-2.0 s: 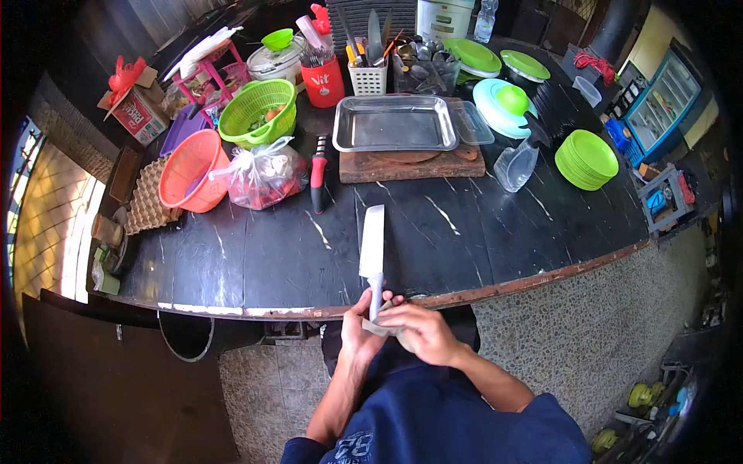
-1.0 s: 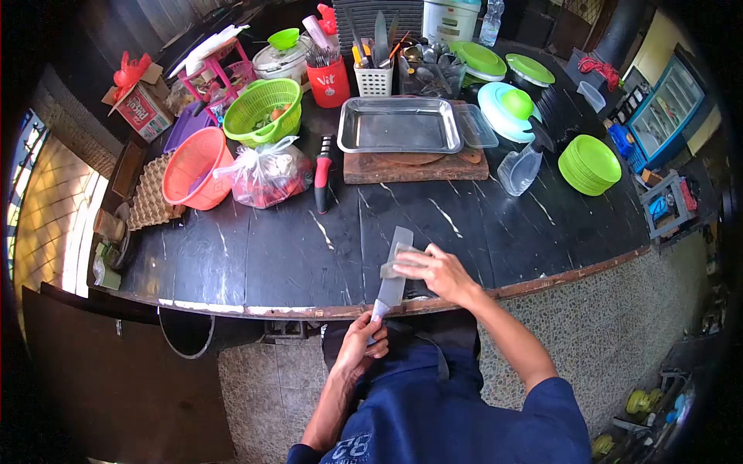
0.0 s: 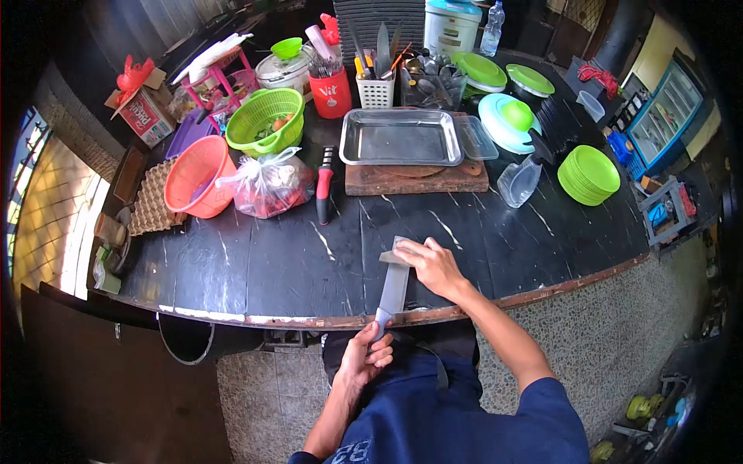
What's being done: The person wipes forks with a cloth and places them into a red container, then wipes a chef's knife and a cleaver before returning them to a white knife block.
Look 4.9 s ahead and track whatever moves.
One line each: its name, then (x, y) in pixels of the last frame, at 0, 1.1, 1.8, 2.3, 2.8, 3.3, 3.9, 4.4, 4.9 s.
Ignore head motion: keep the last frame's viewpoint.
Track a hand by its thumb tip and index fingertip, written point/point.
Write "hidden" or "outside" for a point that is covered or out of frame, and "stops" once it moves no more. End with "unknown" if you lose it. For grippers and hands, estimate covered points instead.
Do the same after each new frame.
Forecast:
steel cleaver with pale handle: (394, 289) (399, 292) (398, 283) (398, 277) (395, 282) (374, 275) (390, 254) (434, 238) (455, 87)
grey wiping cloth: (396, 258) (403, 252) (375, 307) (371, 355) (380, 336) (379, 354) (438, 251) (441, 272) (441, 272)
left hand: (374, 321)/(389, 324) (368, 327)/(387, 331) (365, 312)/(390, 318) (374, 308)/(392, 310) (384, 314)/(410, 308) (371, 307)/(386, 304) (384, 304)/(392, 299) (405, 285)/(415, 277) (383, 227)/(377, 234)
right hand: (419, 261)/(399, 252) (422, 266)/(405, 256) (401, 319)/(382, 309) (394, 355)/(375, 349) (390, 354)/(378, 344) (401, 360)/(382, 356) (426, 288)/(425, 271) (433, 256)/(430, 251) (449, 98)/(445, 101)

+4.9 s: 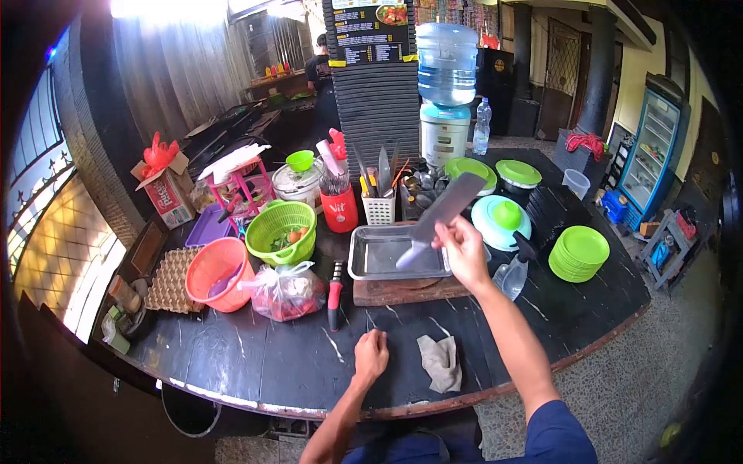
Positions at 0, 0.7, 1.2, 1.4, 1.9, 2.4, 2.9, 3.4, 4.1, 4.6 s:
steel cleaver with pale handle: (441, 216) (373, 162) (399, 131) (414, 136) (385, 158) (385, 154) (385, 149) (385, 151) (395, 150) (396, 150)
right hand: (436, 227)/(434, 229) (378, 169)/(378, 167) (399, 137)/(403, 141) (413, 141)/(416, 144) (390, 163)/(390, 164) (387, 164)/(389, 165) (385, 138)/(383, 137) (386, 140)/(385, 139) (399, 134)/(398, 131) (397, 137)/(394, 133)

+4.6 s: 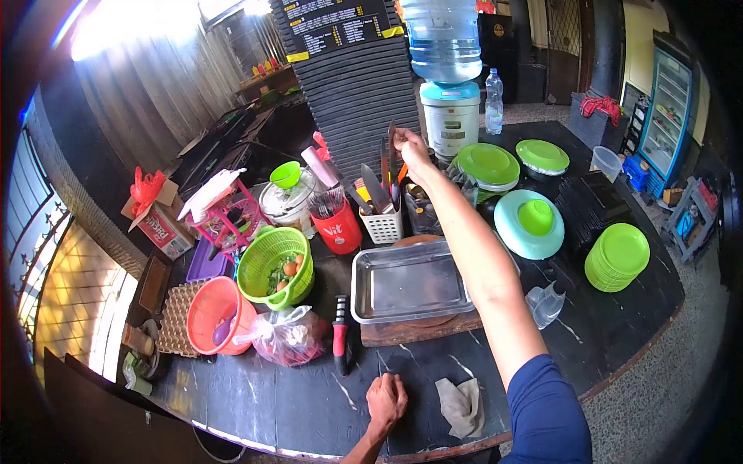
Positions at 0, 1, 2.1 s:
steel cleaver with pale handle: (391, 157) (366, 143) (351, 186)
right hand: (392, 138)/(387, 133) (363, 124)/(362, 122) (406, 261)/(407, 250)

